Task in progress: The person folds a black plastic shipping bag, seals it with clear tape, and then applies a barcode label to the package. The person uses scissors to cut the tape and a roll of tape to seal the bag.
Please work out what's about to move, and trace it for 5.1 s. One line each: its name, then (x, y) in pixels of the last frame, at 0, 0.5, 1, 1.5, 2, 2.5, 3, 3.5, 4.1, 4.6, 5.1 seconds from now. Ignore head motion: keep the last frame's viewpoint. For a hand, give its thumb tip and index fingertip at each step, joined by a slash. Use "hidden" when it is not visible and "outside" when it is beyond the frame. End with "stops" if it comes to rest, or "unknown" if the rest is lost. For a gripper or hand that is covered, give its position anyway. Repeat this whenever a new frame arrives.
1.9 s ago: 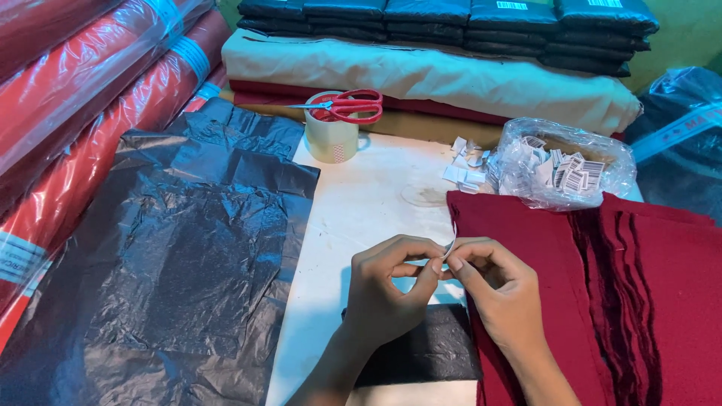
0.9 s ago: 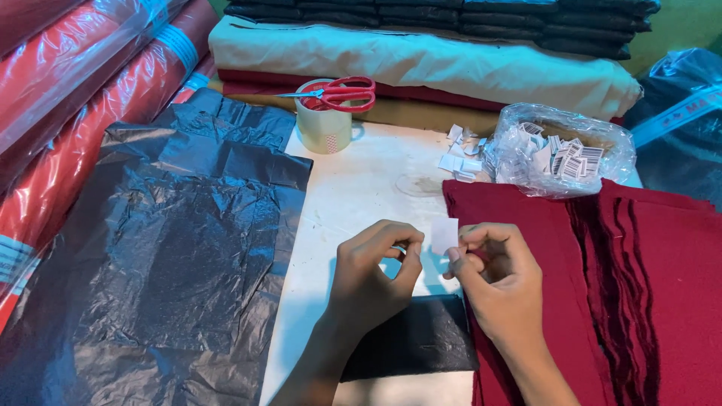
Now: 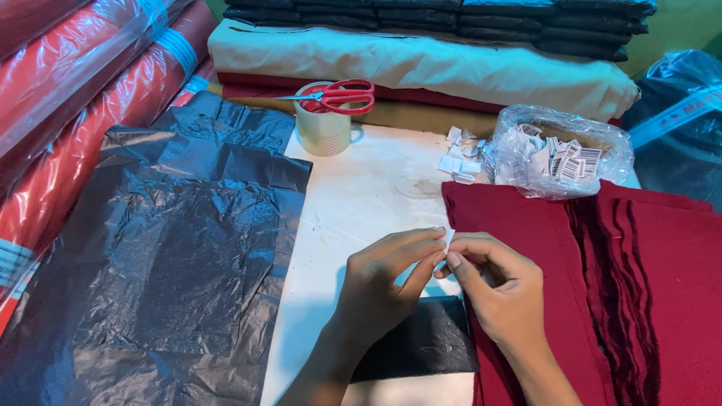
small white barcode label: (447, 241) (448, 243) (450, 242) (448, 243) (450, 256) (447, 240) (448, 239) (446, 241) (443, 249) stops

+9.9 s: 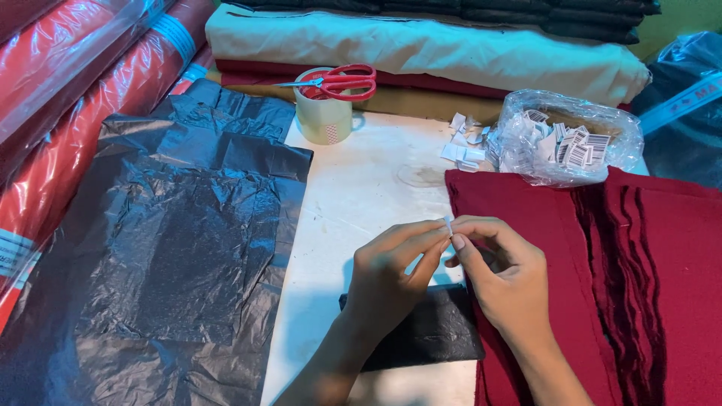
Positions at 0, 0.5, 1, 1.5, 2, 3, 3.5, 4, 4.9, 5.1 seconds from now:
small white barcode label: (449, 228) (452, 228) (458, 238) (455, 233) (458, 235) (456, 240) (451, 244) (445, 249) (449, 237) (451, 232)
left hand: (443, 242)/(446, 233) (443, 245)/(448, 236) (449, 251)/(457, 245) (444, 245)/(450, 240) (448, 247)/(454, 240) (451, 249)/(456, 242) (446, 250)/(450, 242) (439, 251)/(448, 244) (439, 249)/(444, 239) (438, 246)/(445, 234)
right hand: (456, 237)/(451, 233) (456, 238)/(452, 239) (461, 246)/(462, 257) (459, 246)/(455, 249) (461, 246)/(461, 254) (460, 248)/(461, 259) (456, 251)/(454, 257) (454, 250)/(454, 261) (450, 247)/(446, 252) (452, 245)/(449, 249)

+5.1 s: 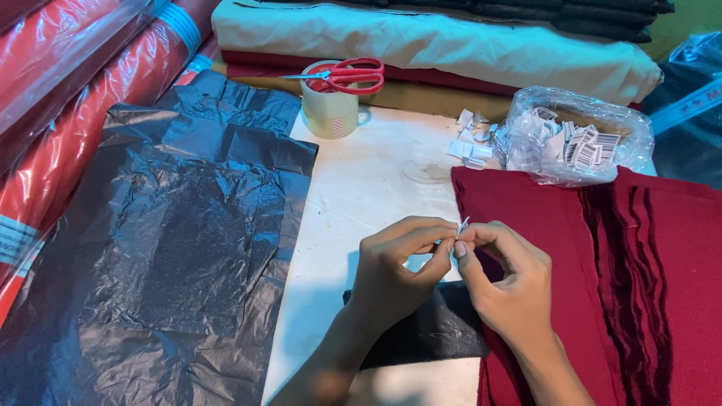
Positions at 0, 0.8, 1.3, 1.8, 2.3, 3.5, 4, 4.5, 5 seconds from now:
small white barcode label: (461, 230) (462, 246) (459, 246) (461, 233) (459, 229) (462, 230) (460, 232) (447, 238) (448, 238)
left hand: (448, 244)/(456, 232) (453, 251)/(461, 245) (450, 248)/(453, 251) (448, 240)/(451, 244) (449, 239)/(450, 239) (447, 239)/(442, 244) (452, 236)/(450, 235) (460, 243)/(458, 233) (461, 240)/(461, 229)
right hand: (462, 243)/(459, 247) (469, 246)/(467, 260) (471, 252)/(477, 265) (474, 248)/(465, 245) (476, 228)/(463, 228) (473, 230)/(470, 226) (465, 235)/(474, 214) (468, 233)/(465, 229) (472, 234)/(464, 230)

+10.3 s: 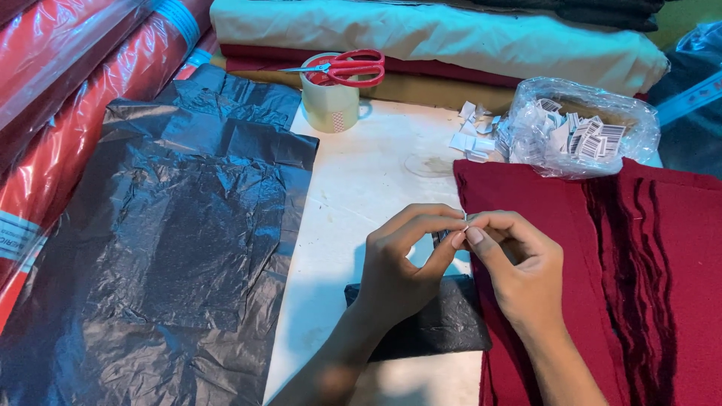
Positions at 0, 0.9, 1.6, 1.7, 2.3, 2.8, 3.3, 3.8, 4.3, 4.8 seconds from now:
small white barcode label: (451, 231) (468, 224) (467, 229) (465, 228) (466, 222) (468, 227) (468, 229) (461, 235) stops
left hand: (460, 228)/(465, 223) (465, 233)/(472, 232) (457, 227)/(463, 227) (455, 238)/(461, 233) (457, 235)/(463, 227) (461, 239)/(466, 231) (460, 241)/(466, 232) (453, 241)/(459, 237) (449, 236)/(455, 238) (446, 236)/(451, 240)
right hand: (469, 230)/(465, 228) (477, 235)/(469, 238) (469, 234)/(465, 239) (468, 232)/(465, 242) (468, 230)/(465, 236) (470, 232)/(469, 241) (474, 235)/(470, 244) stops

